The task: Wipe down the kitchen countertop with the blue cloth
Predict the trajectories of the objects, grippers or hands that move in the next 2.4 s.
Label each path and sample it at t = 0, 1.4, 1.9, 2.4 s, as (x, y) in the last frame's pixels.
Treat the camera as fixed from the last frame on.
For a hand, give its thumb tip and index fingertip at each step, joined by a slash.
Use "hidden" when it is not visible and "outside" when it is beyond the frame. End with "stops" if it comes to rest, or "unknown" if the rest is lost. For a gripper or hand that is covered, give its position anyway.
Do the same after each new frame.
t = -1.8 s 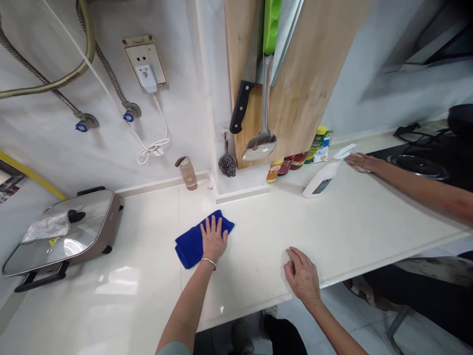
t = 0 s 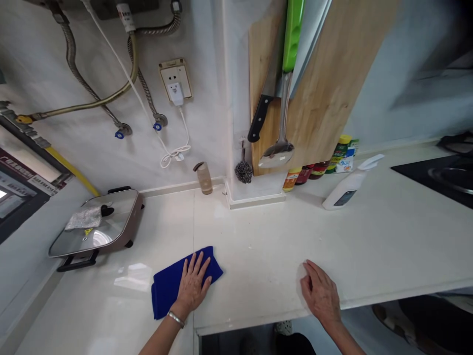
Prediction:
blue cloth: (185, 281) (205, 210) (205, 208) (202, 228)
left hand: (208, 278)/(210, 259) (224, 203)/(222, 195) (222, 202)/(217, 193) (220, 224)/(216, 213)

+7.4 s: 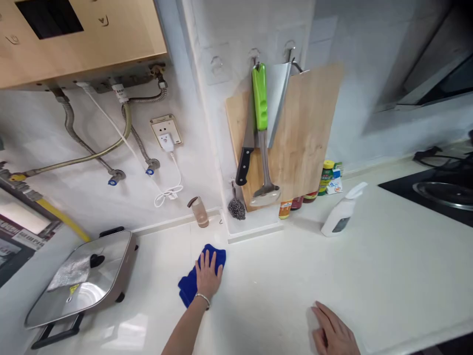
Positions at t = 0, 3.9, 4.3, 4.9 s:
blue cloth: (202, 275) (141, 351) outside (185, 305)
left hand: (219, 267)/(215, 253) (155, 316)/(144, 308) (186, 349)/(181, 324) (202, 288)/(196, 272)

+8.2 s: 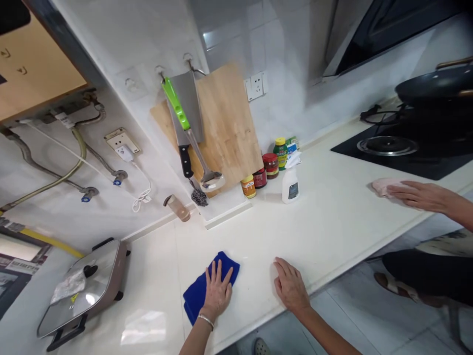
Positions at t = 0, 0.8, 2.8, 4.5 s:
blue cloth: (211, 288) (221, 284) (248, 259) (309, 243)
left hand: (227, 285)/(232, 268) (246, 277)/(240, 258) (197, 313)/(201, 303) (193, 272)/(189, 262)
right hand: (280, 277)/(274, 263) (280, 278)/(274, 262) (264, 241)/(268, 248) (295, 238)/(296, 228)

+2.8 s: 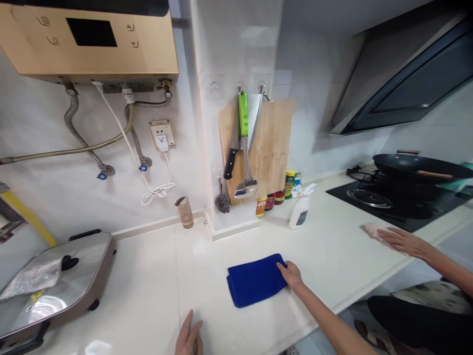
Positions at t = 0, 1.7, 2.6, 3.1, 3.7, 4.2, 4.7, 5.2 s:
blue cloth: (256, 279) (319, 271) (274, 227) (276, 221) (272, 237) (242, 275) (281, 280) (271, 255)
left hand: (196, 335)/(201, 323) (195, 284)/(189, 272) unknown
right hand: (275, 261)/(280, 269) (305, 264)/(304, 254) (266, 223)/(268, 216) (266, 216)/(271, 210) (262, 232)/(267, 225) (230, 279)/(229, 261) (274, 285)/(272, 265) (266, 255)/(270, 245)

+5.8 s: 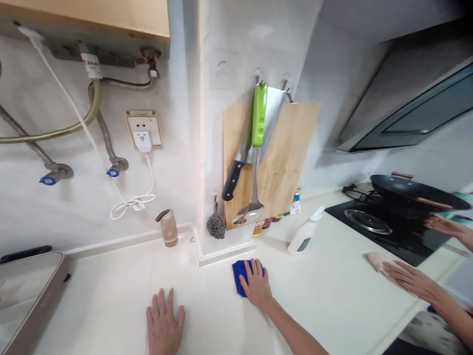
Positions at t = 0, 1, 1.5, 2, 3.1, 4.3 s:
blue cloth: (248, 277) (288, 349) (285, 333) (286, 333) (304, 328) (332, 353)
right hand: (242, 276)/(246, 262) (295, 339)/(294, 313) (285, 322)/(283, 304) (297, 317)/(300, 319) (293, 319)/(287, 300) (319, 342)/(310, 317)

